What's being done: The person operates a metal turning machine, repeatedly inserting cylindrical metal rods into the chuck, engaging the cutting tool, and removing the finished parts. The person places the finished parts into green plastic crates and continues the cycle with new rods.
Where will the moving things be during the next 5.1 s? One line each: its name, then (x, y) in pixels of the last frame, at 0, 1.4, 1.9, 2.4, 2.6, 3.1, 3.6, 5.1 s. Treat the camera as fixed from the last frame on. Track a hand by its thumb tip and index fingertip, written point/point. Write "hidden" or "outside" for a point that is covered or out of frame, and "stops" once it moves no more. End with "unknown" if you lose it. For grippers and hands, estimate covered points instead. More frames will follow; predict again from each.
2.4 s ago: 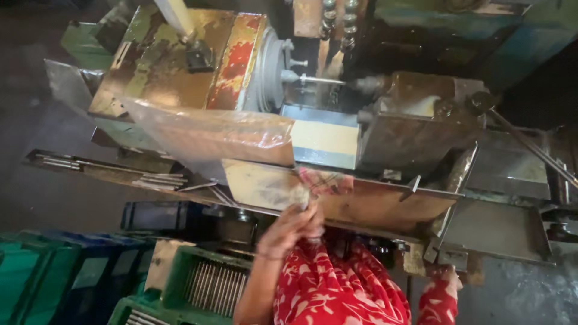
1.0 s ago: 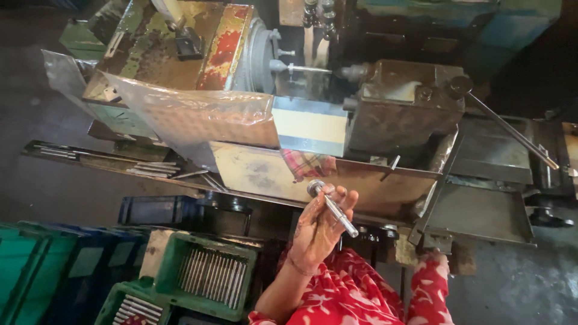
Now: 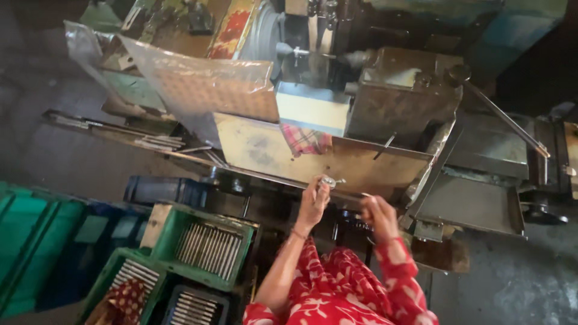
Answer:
steel rod: (319, 190) (246, 201) hidden hidden hidden hidden hidden hidden
ring-shaped metal clamp with screw: (329, 182) (275, 166) (321, 202) (325, 213) (323, 218) (315, 222) (310, 222) (358, 196)
short metal tightening key: (368, 196) (295, 167) (336, 208) (341, 216) (340, 222) (331, 227) (326, 227) (373, 207)
left hand: (326, 185)/(329, 181) (247, 179)/(248, 183) (217, 205)/(220, 198) (206, 300)/(202, 295) (202, 311)/(198, 304) (198, 309)/(195, 301) (185, 308)/(183, 300) (363, 202)/(358, 188)
right hand: (372, 199)/(364, 204) (291, 170)/(290, 166) (336, 207)/(335, 203) (339, 218)/(338, 213) (337, 224)/(336, 218) (327, 228)/(327, 222) (320, 228)/(320, 222) (375, 211)/(376, 204)

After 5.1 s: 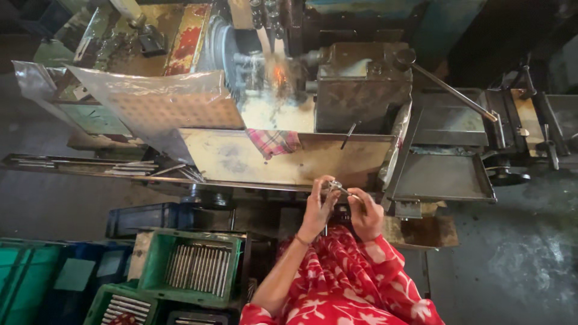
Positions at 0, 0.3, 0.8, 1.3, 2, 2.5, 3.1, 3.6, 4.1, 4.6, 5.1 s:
steel rod: (327, 209) (326, 212) (302, 210) (314, 193) (302, 191) (291, 218) (232, 240) (253, 189) (286, 91) (282, 94) (283, 95)
ring-shaped metal clamp with screw: (334, 186) (327, 207) (309, 182) (315, 190) (304, 186) (306, 191) (219, 235) (258, 164) (269, 80) hidden hidden
short metal tightening key: (350, 194) (339, 200) (330, 190) (331, 193) (333, 198) (322, 197) (354, 214) (360, 180) (428, 146) (492, 114) (492, 113)
left hand: (339, 191)/(333, 178) (333, 218)/(330, 200) (324, 186)/(320, 187) (333, 192)/(325, 187) (322, 186)/(316, 186) (300, 188)/(300, 192) (213, 224)/(216, 232) (268, 168)/(266, 163) (277, 60)/(277, 65) (271, 66)/(272, 64) (273, 68)/(273, 66)
right hand: (352, 197)/(352, 190) (342, 192)/(344, 206) (328, 197)/(336, 192) (335, 204)/(335, 195) (329, 215)/(331, 221) (317, 205)/(334, 211) (349, 215)/(358, 224) (351, 177)/(360, 180) (475, 94)/(485, 106) (484, 108)/(488, 125) (490, 112)/(491, 128)

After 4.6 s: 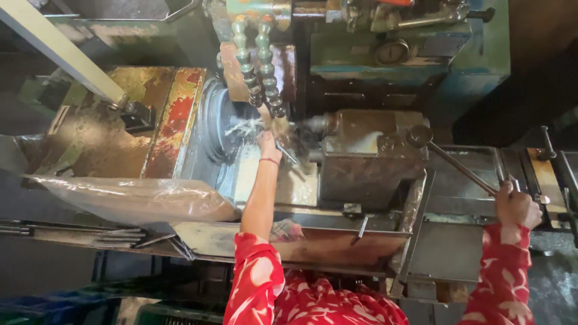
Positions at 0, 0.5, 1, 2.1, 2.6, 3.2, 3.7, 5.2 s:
steel rod: (283, 151) (284, 151) (286, 152) (283, 126) (265, 131) stops
ring-shaped metal clamp with screw: hidden hidden hidden (261, 119) (246, 131) stops
short metal tightening key: (513, 183) (513, 183) (513, 184) hidden hidden (515, 191) (517, 195) (518, 196)
left hand: (272, 121)/(273, 119) (274, 122)/(274, 120) (271, 124)/(269, 119) (285, 116)/(275, 113) (271, 120)/(256, 119) (268, 117)/(252, 116) (266, 116)/(252, 116) (263, 116)/(250, 116)
right hand: (505, 178)/(508, 193) (511, 184)/(511, 198) (513, 182)/(512, 196) (518, 181)/(519, 187) (519, 178)/(518, 187) (510, 196)/(510, 210) (500, 206)/(505, 207) (499, 203)/(502, 219)

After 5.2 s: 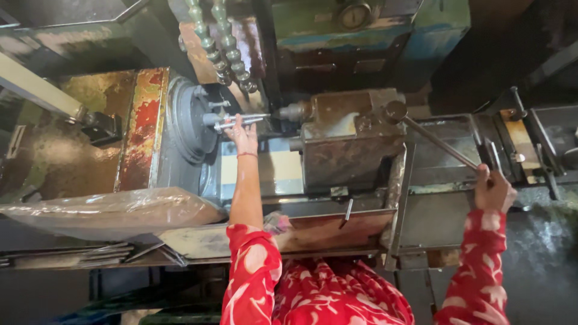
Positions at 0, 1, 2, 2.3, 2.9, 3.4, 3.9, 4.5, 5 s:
steel rod: (247, 117) (288, 162) (236, 131) (241, 126) (242, 124) (242, 124) (245, 164) (226, 288) (294, 252)
steel rod: (239, 123) (299, 157) (252, 127) (250, 120) (249, 117) stops
ring-shaped metal clamp with screw: (219, 127) (281, 143) (233, 119) (230, 118) stops
ring-shaped metal clamp with screw: (227, 118) (262, 156) (219, 127) (220, 128) (220, 129) (220, 128) (223, 145) (223, 282) (272, 255)
small metal snap gauge: (339, 191) (339, 191) (339, 191) (339, 191) (339, 191) (339, 191) (339, 191) (354, 187) (313, 240)
short metal tightening key: (495, 157) (490, 146) (491, 147) (490, 148) (493, 157) (493, 153) hidden hidden hidden
left hand: (237, 109)/(224, 110) (280, 152)/(279, 145) (241, 113)/(229, 111) (247, 113)/(229, 113) (244, 111)/(227, 114) (243, 111)/(226, 114) (244, 149)/(246, 155) (233, 272)/(229, 284) (267, 245)/(269, 233)
right hand: (478, 167)/(482, 181) (493, 151)/(487, 161) (496, 153)/(488, 157) (498, 152)/(492, 159) (490, 164)/(489, 175) (486, 161)/(491, 166) (415, 258)/(416, 250) (346, 188)/(362, 190) (310, 246)/(318, 247)

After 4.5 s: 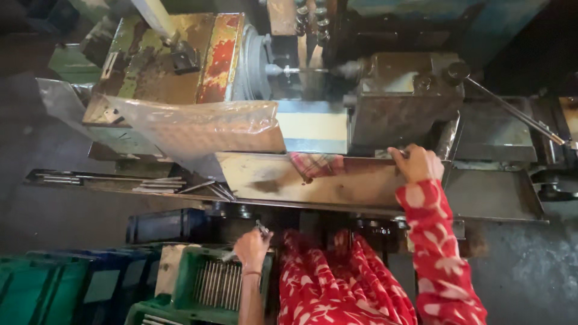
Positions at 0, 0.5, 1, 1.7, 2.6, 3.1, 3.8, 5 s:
steel rod: (264, 233) (337, 206) (346, 234) (290, 270) (216, 314) (212, 308) outside (252, 298)
ring-shaped metal clamp with screw: (261, 227) (313, 203) (320, 231) (264, 254) (230, 292) (222, 293) (227, 294) (309, 261)
small metal snap gauge: (398, 153) (353, 196) (359, 221) (413, 138) hidden hidden hidden hidden
short metal tightening key: hidden hidden hidden hidden (252, 269) (248, 271) (242, 274) (328, 262)
left hand: (271, 220)/(266, 231) (310, 193)/(313, 183) (308, 219)/(314, 228) (259, 244)/(264, 238) (237, 276)/(235, 295) (228, 272)/(230, 290) (223, 286)/(239, 293) (259, 299)/(261, 294)
right hand: (391, 152)/(406, 157) (350, 201)/(357, 204) (358, 224)/(363, 221) (401, 134)/(416, 137) (257, 264)/(254, 271) (235, 271)/(235, 275) (240, 273)/(238, 273) (321, 264)/(324, 257)

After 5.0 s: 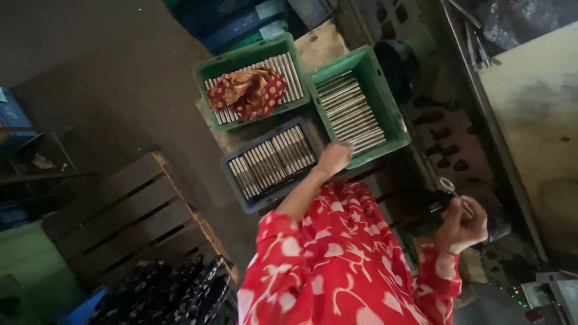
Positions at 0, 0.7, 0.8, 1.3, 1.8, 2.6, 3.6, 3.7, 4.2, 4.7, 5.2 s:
steel rod: hidden hidden (268, 152) (369, 138) (451, 193) (479, 232) (505, 224) (497, 221) (484, 203) outside outside
ring-shaped metal clamp with screw: (447, 185) (439, 186) (440, 185) (438, 174) (478, 184) (522, 228) (549, 221) (543, 215) (532, 199) outside outside
short metal tightening key: (465, 205) (455, 206) (456, 205) (458, 195) (487, 208) (532, 248) (536, 251) (534, 246) (530, 231) hidden hidden
left hand: (351, 151)/(352, 150) (290, 162)/(288, 152) (277, 141)/(275, 144) (377, 150)/(376, 153) (476, 194)/(479, 179) (534, 244)/(522, 240) (556, 238)/(548, 231) (549, 232)/(540, 225) (538, 214)/(527, 210) outside outside
right hand: (458, 199)/(464, 198) (447, 199)/(453, 198) (448, 199)/(454, 197) (451, 190)/(458, 186) (489, 210)/(489, 202) (512, 253)/(535, 261) (521, 266)/(508, 257) (519, 263)/(502, 254) (514, 239)/(497, 239) outside outside

